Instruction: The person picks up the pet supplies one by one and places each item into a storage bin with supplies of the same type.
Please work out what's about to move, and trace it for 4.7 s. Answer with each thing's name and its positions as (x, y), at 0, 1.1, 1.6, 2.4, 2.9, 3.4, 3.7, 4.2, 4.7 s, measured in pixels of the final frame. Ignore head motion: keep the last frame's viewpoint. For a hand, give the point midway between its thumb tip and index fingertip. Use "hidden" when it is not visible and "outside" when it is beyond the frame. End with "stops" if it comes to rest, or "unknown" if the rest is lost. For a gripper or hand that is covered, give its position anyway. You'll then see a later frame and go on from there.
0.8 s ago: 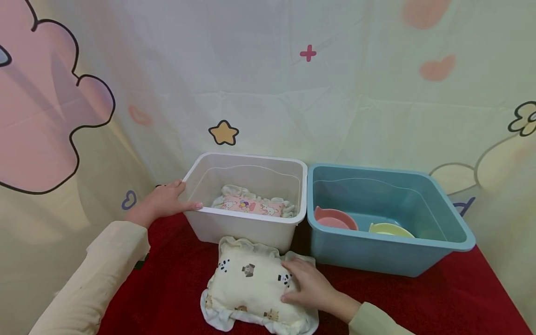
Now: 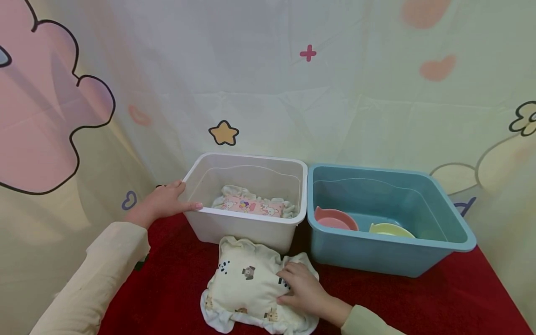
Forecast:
right hand: (279, 281) (277, 280) (278, 276) (280, 274) (280, 274) (281, 272) stops

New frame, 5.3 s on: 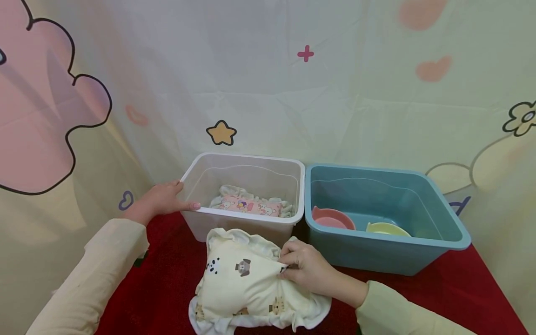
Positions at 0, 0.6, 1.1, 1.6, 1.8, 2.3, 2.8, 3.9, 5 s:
cream ruffled pet pillow with animal prints: (252, 281) (252, 277) (251, 273) (252, 269) (252, 267) (250, 263) (250, 259) (250, 238) (249, 231)
right hand: (280, 267) (279, 262) (279, 258) (280, 254) (280, 253) (280, 248) (279, 245) (280, 227) (277, 218)

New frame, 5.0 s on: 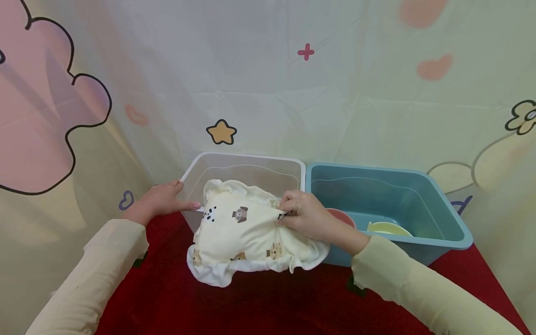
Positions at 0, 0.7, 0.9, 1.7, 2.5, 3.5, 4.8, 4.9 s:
cream ruffled pet pillow with animal prints: (250, 231) (248, 220) (249, 218) (248, 207) (247, 200) (246, 190) (245, 184) (245, 184)
right hand: (278, 218) (277, 212) (277, 210) (278, 202) (278, 196) (276, 188) (276, 182) (274, 182)

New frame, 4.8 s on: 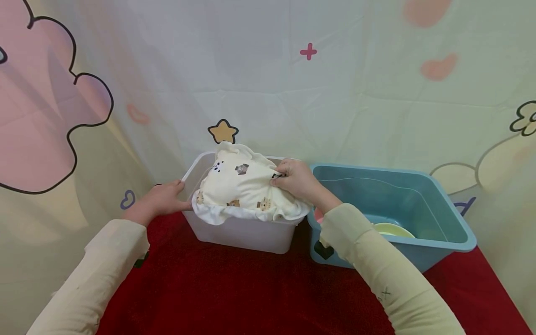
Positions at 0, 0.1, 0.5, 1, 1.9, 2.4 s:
right hand: (278, 183) (276, 183) (277, 181) (275, 179) (273, 170) unknown

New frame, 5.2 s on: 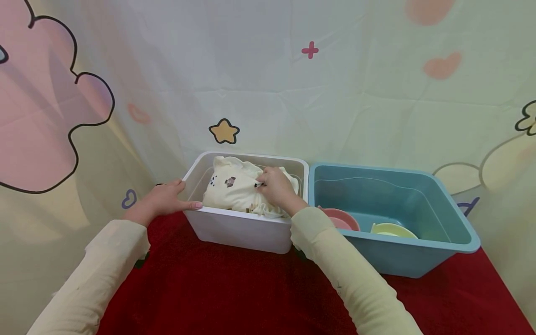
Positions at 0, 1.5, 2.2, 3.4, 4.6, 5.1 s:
cream ruffled pet pillow with animal prints: (240, 190) hidden (245, 197) (246, 198) (250, 199) (253, 199)

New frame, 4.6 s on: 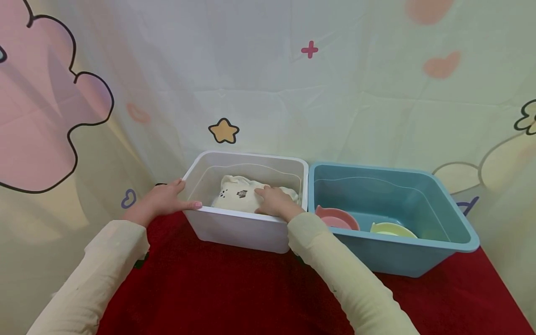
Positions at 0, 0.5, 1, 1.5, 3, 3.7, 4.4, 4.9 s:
right hand: (258, 198) (260, 195) (262, 190) (264, 184) (291, 173) (304, 171) (314, 171) (325, 171)

